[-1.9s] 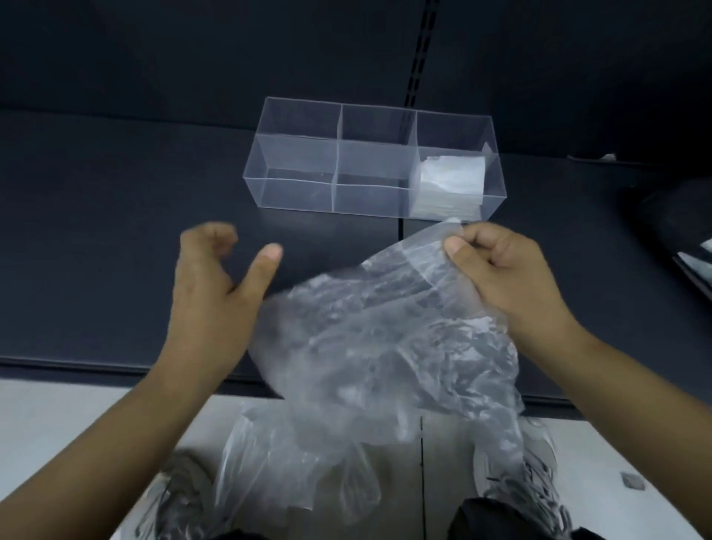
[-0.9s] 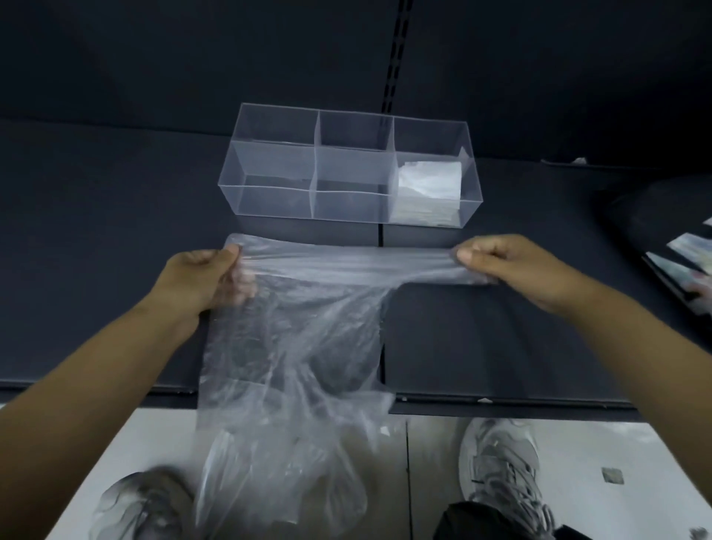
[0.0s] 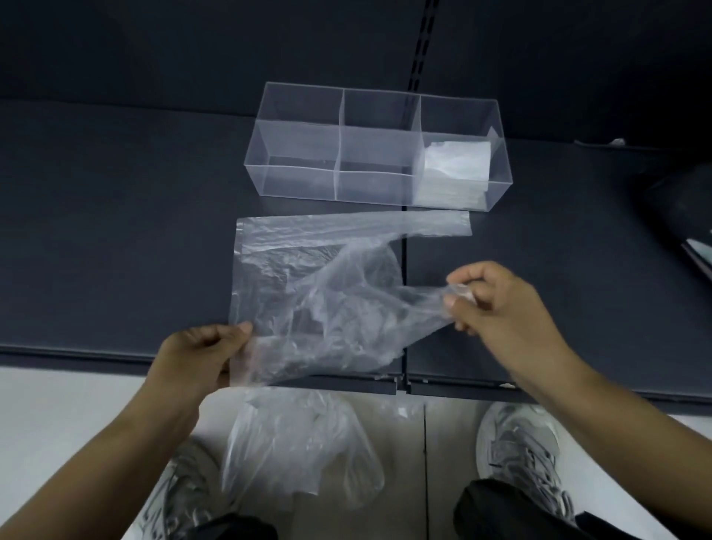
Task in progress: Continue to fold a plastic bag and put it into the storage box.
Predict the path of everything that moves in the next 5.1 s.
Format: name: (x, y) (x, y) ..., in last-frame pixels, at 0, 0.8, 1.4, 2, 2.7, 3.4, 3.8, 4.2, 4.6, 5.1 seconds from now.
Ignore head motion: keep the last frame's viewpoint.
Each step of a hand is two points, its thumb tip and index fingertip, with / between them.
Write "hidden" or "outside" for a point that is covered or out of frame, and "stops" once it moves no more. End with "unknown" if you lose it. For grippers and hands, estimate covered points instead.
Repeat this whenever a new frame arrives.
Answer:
clear plastic bag: (328, 298) (352, 301) (365, 302) (356, 301) (351, 278) (351, 277) (363, 277) (360, 276) (366, 274) (365, 271)
left hand: (248, 326)/(253, 343) (307, 283)/(295, 256) (295, 319)/(279, 272) (307, 372)/(311, 372) (263, 252)/(258, 273) (340, 296)/(313, 243) (320, 307)/(277, 248) (344, 341)/(326, 277) (326, 322)/(335, 291) (300, 296)/(310, 296)
right hand: (443, 298)/(447, 287) (368, 272)/(367, 232) (505, 272)/(525, 242) (399, 367)/(391, 359) (472, 240)/(480, 254) (401, 257)/(386, 228) (422, 276)/(437, 227) (422, 321)/(425, 300) (440, 295)/(445, 301) (420, 269)/(414, 273)

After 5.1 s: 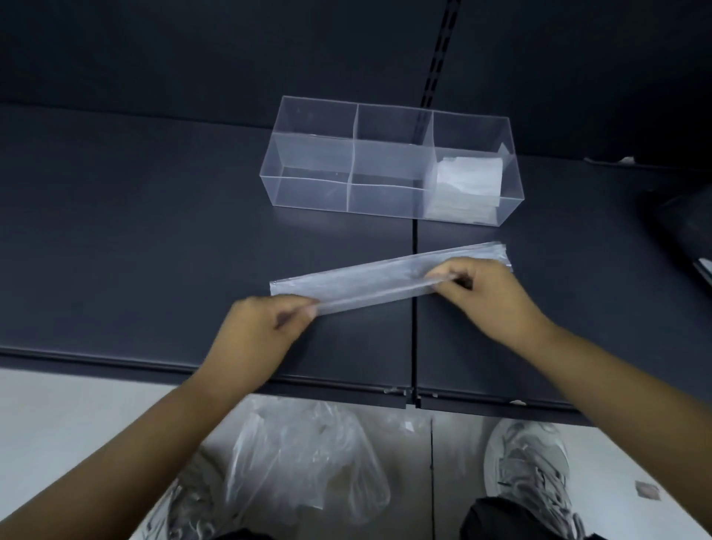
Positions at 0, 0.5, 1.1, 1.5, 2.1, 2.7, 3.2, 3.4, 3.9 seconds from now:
clear plastic bag: (376, 283) (372, 279) (390, 278) (388, 277) (403, 334) (378, 309) (370, 305) (373, 306) (370, 300)
left hand: (312, 306)/(321, 306) (354, 321)/(341, 279) (363, 341)/(339, 290) (360, 339)/(339, 286) (527, 438)/(513, 330) (366, 275)/(390, 277) (323, 259)/(331, 259) (346, 271)/(347, 255) (375, 334)/(386, 314)
right hand: (431, 282)/(425, 285) (426, 266)/(429, 271) (448, 299)/(455, 244) (492, 251)/(492, 249) (513, 417)/(495, 394) (410, 329)/(415, 335) (415, 324)/(417, 320) (416, 324)/(417, 319) (424, 307)/(418, 298)

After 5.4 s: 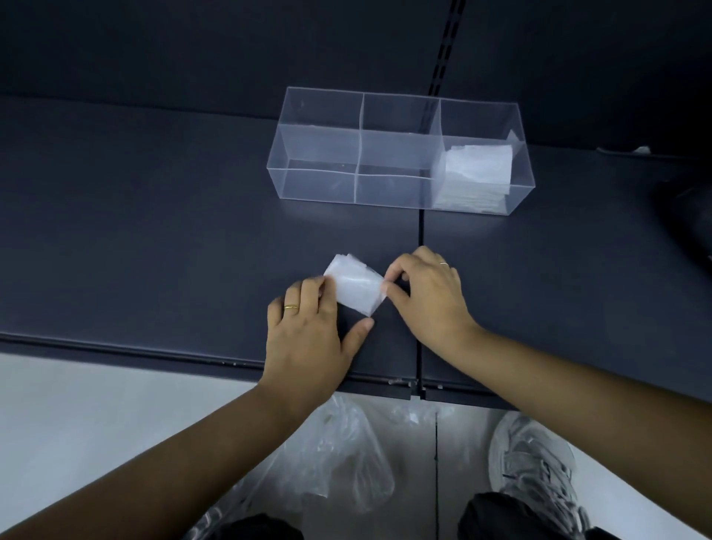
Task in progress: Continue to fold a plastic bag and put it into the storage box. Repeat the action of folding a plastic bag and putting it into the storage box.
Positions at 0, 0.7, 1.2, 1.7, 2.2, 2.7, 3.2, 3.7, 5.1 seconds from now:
clear plastic bag: (355, 284) (373, 314) (396, 235) (404, 178) stops
clear plastic bag: (334, 452) (334, 452) (334, 452) (334, 452) (334, 452) (334, 452) (343, 474) (375, 320) (417, 331)
left hand: (368, 315)/(328, 283) (384, 329)/(350, 261) (358, 242)/(354, 249) (347, 270)/(346, 274) (341, 293)/(344, 294) (323, 345)/(317, 300) (337, 337)/(370, 332) (330, 311)/(322, 321) (347, 278)/(345, 285)
right hand: (386, 284)/(387, 281) (380, 306)/(386, 300) (411, 215)/(423, 213) (420, 151)/(430, 150) (384, 166)/(427, 203) (357, 458)/(367, 427) (354, 450)/(384, 451) (465, 264)/(469, 262) (438, 280)/(443, 286)

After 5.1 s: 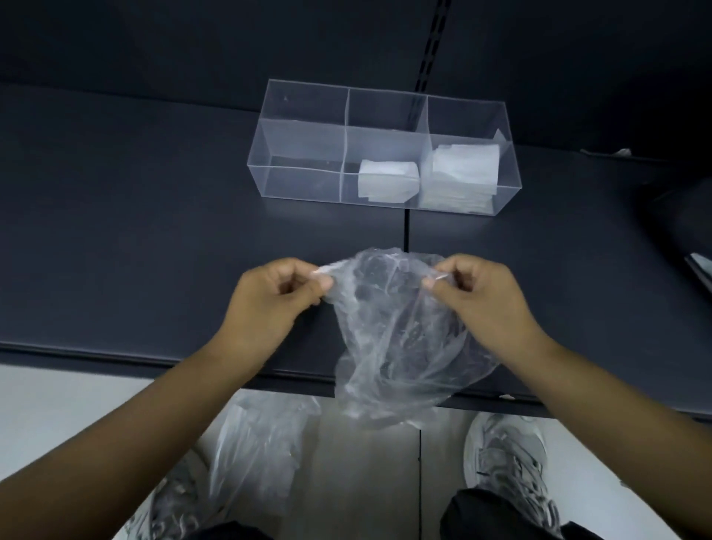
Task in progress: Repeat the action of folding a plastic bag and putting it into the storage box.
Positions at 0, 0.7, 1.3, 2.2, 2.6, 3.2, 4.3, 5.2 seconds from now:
clear plastic bag: (400, 334) (380, 375) (316, 354) (317, 336) (310, 345) (342, 297) (359, 303) (359, 305)
left hand: (330, 279)/(328, 286) (355, 268)/(344, 240) (279, 260)/(275, 273) (257, 234)/(258, 246) (248, 239)/(250, 249) (227, 246)/(234, 265) (285, 384)/(266, 416) (292, 337)/(271, 283)
right hand: (423, 282)/(428, 288) (419, 240)/(413, 255) (490, 251)/(487, 258) (519, 230)/(490, 258) (485, 269)/(508, 269) (473, 316)/(452, 296) (533, 344)/(539, 326) (529, 297)/(557, 265)

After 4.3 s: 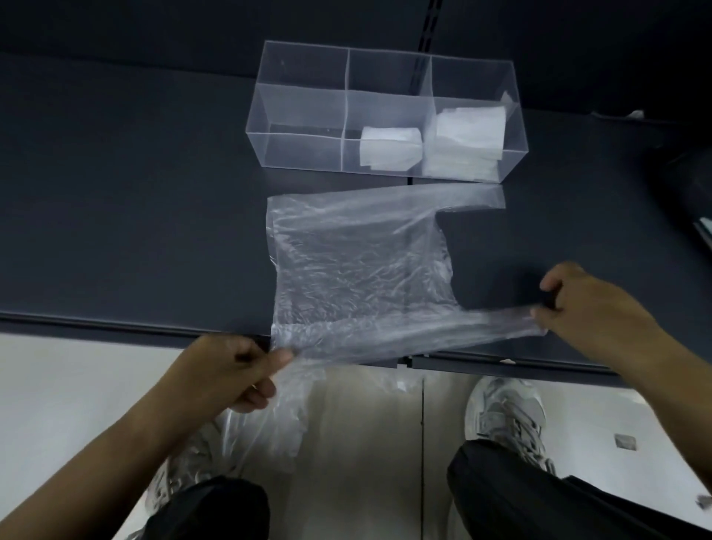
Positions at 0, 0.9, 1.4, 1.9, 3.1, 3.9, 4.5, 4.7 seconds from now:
clear plastic bag: (362, 273) (362, 275) (354, 276) (342, 267) (340, 256) (343, 258) (346, 246) (349, 242)
left hand: (291, 350)/(273, 380) (296, 305)/(274, 253) (311, 359)/(315, 345) (229, 275)/(245, 273) (316, 291)/(281, 237) (369, 323)/(352, 252) (318, 283)/(329, 271) (255, 260)/(264, 262)
right hand: (536, 311)/(542, 293) (532, 264)/(562, 233) (355, 371)/(347, 334) (506, 265)/(503, 276) (326, 271)/(327, 220) (415, 278)/(418, 281) (386, 261)/(378, 259) (393, 236)/(389, 243)

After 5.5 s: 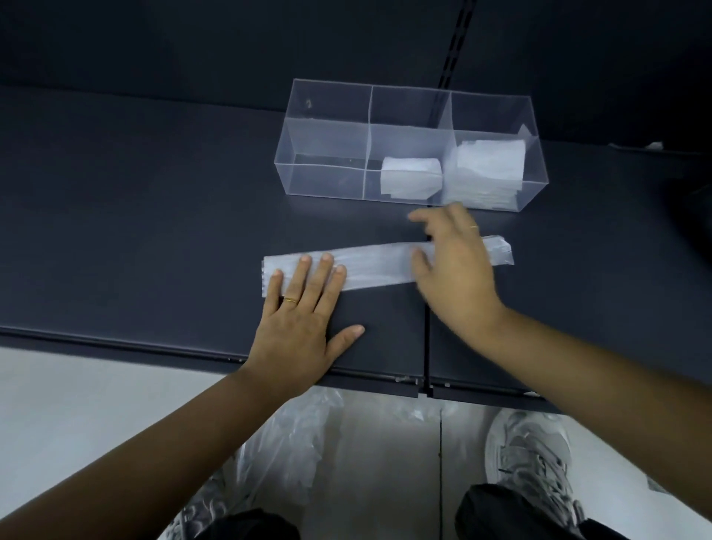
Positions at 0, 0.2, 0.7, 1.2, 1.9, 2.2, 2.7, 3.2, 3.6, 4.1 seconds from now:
clear plastic bag: (376, 266) (384, 264) (382, 265) (396, 284) (386, 279) (369, 295) (369, 294) (368, 284) (361, 275) (362, 275)
left hand: (358, 322)/(336, 271) (357, 325)/(336, 272) (357, 326)/(334, 275) (365, 329)/(345, 264) (400, 263)/(428, 260) (340, 263)/(348, 272) (401, 330)/(389, 288) (371, 312)/(383, 297) (343, 258)/(356, 279) (361, 289)/(349, 244)
right hand: (418, 250)/(411, 220) (352, 319)/(352, 264) (492, 253)/(491, 225) (510, 306)/(517, 298) (419, 302)/(396, 302) (411, 307)/(410, 304) (413, 312)/(414, 301) (419, 297)/(406, 245) (379, 277)/(386, 277) (376, 269)/(376, 273)

